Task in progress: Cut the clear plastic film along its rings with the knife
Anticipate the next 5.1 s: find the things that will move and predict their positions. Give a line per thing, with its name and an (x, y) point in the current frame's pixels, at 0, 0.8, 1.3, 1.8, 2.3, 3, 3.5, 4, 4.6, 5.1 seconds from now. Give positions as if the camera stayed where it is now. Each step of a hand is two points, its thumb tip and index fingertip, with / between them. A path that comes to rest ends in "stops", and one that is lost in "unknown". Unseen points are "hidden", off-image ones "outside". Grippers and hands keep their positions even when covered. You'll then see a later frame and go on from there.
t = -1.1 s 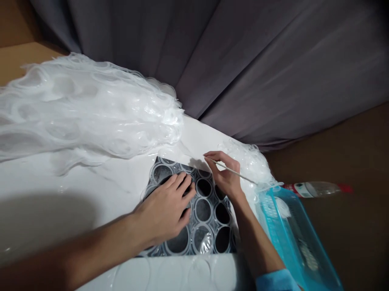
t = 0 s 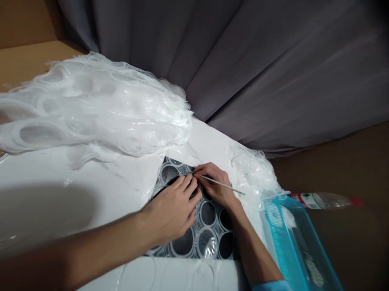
slim pale craft knife: (220, 184) (207, 196) (221, 175) (223, 179) (214, 189) (272, 166) (207, 156) (201, 161) (246, 144) (284, 201)
left hand: (199, 209)/(201, 187) (200, 215)/(199, 189) (198, 208)/(200, 185) (196, 208)/(201, 184) (197, 209)/(201, 186) (196, 211)/(201, 186) (180, 200)/(185, 179) (181, 202)/(185, 177) (181, 202)/(187, 178) (175, 254)/(188, 232)
right hand: (197, 175)/(195, 178) (197, 178)/(190, 177) (197, 172)/(196, 175) (199, 174)/(197, 175) (199, 173)/(195, 174) (259, 168)/(266, 173) (183, 162)/(182, 164) (177, 165)/(177, 167) (234, 132)/(229, 134) (260, 193)/(256, 191)

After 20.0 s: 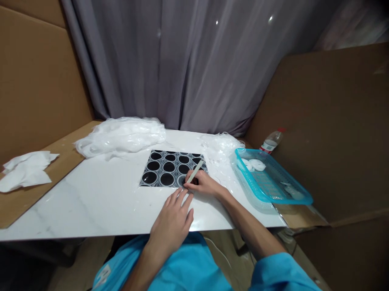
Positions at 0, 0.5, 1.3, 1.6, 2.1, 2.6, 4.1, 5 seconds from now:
slim pale craft knife: (194, 172) (193, 184) (228, 154) (276, 152) (235, 145) (213, 154) stops
round clear plastic film piece: (184, 181) (183, 181) (210, 152) (250, 154) hidden hidden hidden hidden
right hand: (185, 184)/(187, 186) (186, 185)/(188, 190) (215, 151)/(212, 153) (256, 153)/(257, 156) (216, 149)/(217, 151) (200, 157)/(201, 157) stops

